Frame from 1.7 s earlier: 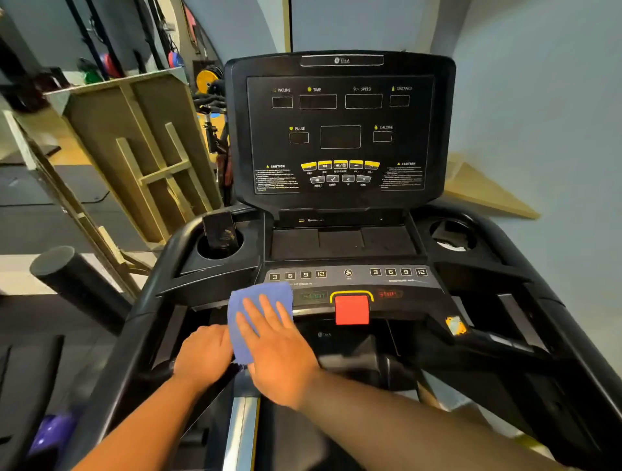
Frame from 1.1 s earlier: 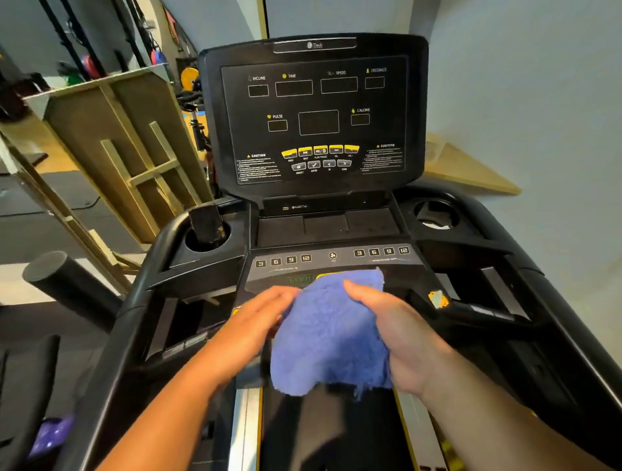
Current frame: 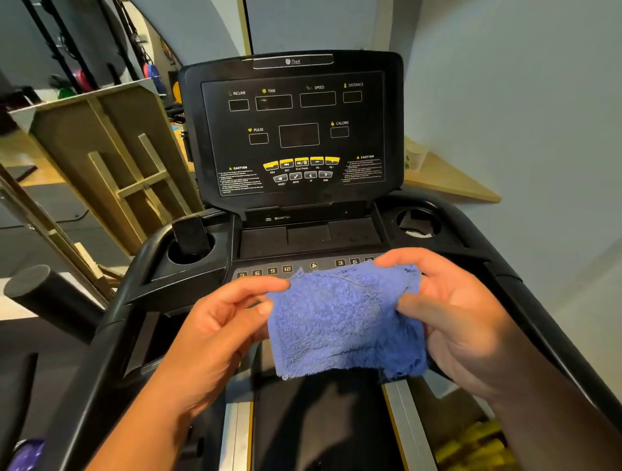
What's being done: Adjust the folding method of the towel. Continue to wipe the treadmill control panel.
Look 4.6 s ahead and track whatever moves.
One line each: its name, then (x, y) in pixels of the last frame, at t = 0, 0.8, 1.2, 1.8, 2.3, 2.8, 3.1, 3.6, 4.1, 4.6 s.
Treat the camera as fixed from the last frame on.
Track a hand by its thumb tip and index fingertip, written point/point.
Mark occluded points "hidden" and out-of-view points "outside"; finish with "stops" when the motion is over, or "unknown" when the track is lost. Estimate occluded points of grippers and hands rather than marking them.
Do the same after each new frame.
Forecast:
blue towel: (346, 320) (335, 309) (346, 331) (305, 357) (321, 329) (328, 328) (334, 331) (359, 327) (398, 307) (390, 274)
left hand: (277, 312)/(287, 287) (266, 304)/(262, 296) (286, 317)/(294, 290) (309, 323)/(318, 324) (285, 319)/(281, 278) (286, 338)/(297, 297) (289, 309)/(298, 319) (330, 254)/(310, 278) (237, 271)/(240, 281) (202, 312)/(209, 323)
right hand: (396, 306)/(374, 273) (374, 297)/(379, 261) (361, 290)/(366, 248) (352, 309)/(334, 319) (357, 330)/(361, 279) (372, 328)/(365, 317) (375, 335)/(372, 327) (440, 274)/(361, 275) (416, 289)/(382, 280) (360, 274)/(375, 252)

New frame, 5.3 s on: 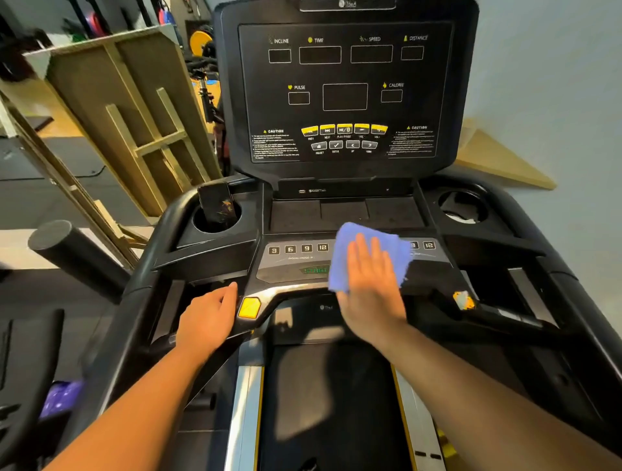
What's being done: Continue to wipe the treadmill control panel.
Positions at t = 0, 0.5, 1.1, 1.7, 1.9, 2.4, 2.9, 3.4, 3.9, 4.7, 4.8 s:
blue towel: (367, 257) (363, 256) (289, 276) (282, 298) (305, 269) (310, 259) (330, 255) (338, 256) (405, 255) (271, 267) (292, 268)
right hand: (345, 288)/(355, 250) (336, 278)/(354, 244) (279, 309)/(273, 268) (300, 340)/(270, 296) (296, 307)/(290, 265) (299, 291)/(292, 251) (311, 282)/(310, 238) (317, 285)/(316, 243) (399, 290)/(389, 255) (270, 304)/(249, 274) (300, 300)/(274, 273)

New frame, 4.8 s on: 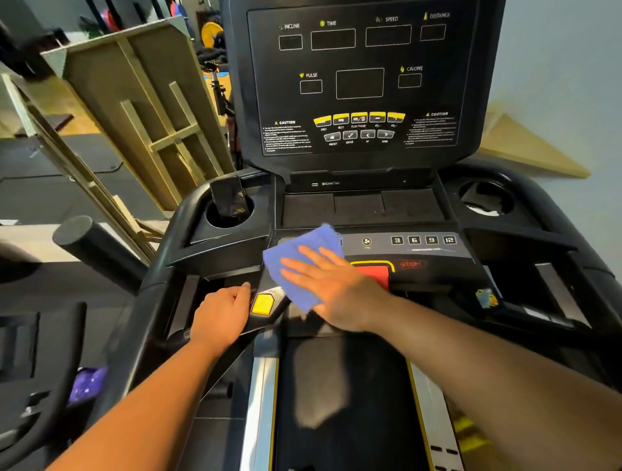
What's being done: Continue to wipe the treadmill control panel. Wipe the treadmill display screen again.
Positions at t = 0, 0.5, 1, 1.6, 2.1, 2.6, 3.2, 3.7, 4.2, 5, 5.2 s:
blue towel: (305, 264) (458, 266) (461, 273) (381, 254) (290, 280) (291, 277) (495, 113) (441, 80) (427, 75) (434, 53) (453, 63)
left hand: (242, 280)/(245, 308) (242, 281)/(245, 312) (244, 282)/(249, 307) (244, 281)/(248, 310) (246, 283)/(249, 312) (244, 225)/(251, 244) (275, 185)/(278, 206) stops
right hand: (314, 297)/(287, 269) (437, 295)/(449, 255) (432, 302)/(451, 265) (350, 289)/(361, 255) (274, 312)/(269, 270) (295, 251)/(288, 262) (531, 86)/(505, 113) (406, 122)/(423, 68) (398, 119)/(404, 66) (414, 93)/(410, 41) (417, 93)/(441, 47)

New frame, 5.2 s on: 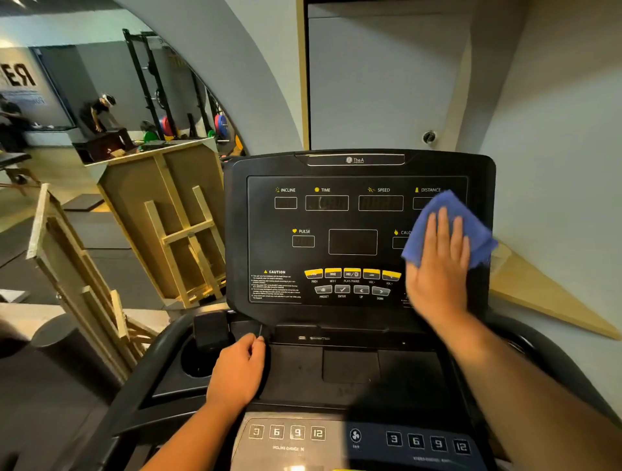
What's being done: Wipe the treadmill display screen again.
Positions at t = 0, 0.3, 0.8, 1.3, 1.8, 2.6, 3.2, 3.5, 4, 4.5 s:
blue towel: (448, 233) (375, 247) (362, 231) (379, 198) (384, 202) (311, 220) (277, 248) (310, 208) (264, 217) (270, 291)
right hand: (413, 256)/(435, 217) (359, 278)/(353, 233) (345, 261)/(342, 215) (337, 222)/(363, 183) (356, 230)/(368, 188) (295, 257)/(288, 211) (273, 283)/(252, 242) (295, 241)/(285, 199) (268, 248)/(241, 216) (279, 328)/(249, 304)

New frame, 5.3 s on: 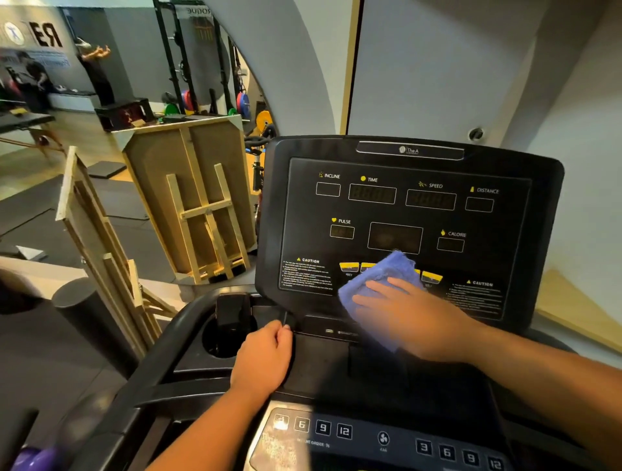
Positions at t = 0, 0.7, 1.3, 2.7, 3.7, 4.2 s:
blue towel: (382, 296) (415, 244) (477, 187) (364, 196) (424, 286) (432, 311)
right hand: (391, 332)/(358, 303) (391, 284)/(386, 233) (438, 212)/(453, 170) (365, 230)/(341, 195) (420, 317)/(399, 278) (395, 334)/(408, 298)

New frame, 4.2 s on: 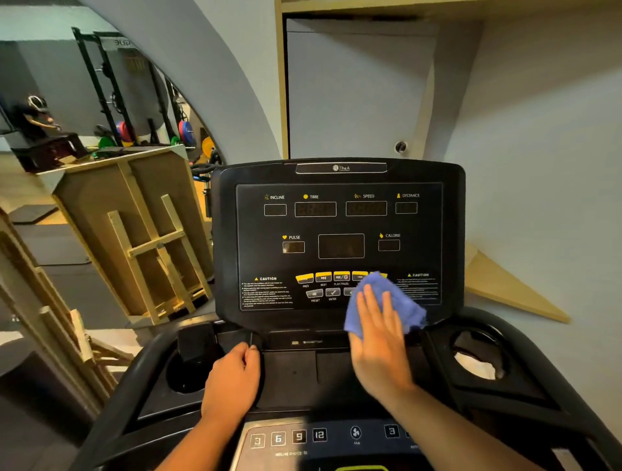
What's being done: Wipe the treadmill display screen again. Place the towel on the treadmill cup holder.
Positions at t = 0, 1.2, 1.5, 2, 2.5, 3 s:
blue towel: (383, 307) outside outside outside outside outside
left hand: (251, 347)/(254, 369) (352, 416)/(353, 402) (426, 470)/(416, 452) outside/(509, 442) outside outside
right hand: (354, 334)/(361, 299) outside/(331, 429) outside outside outside outside

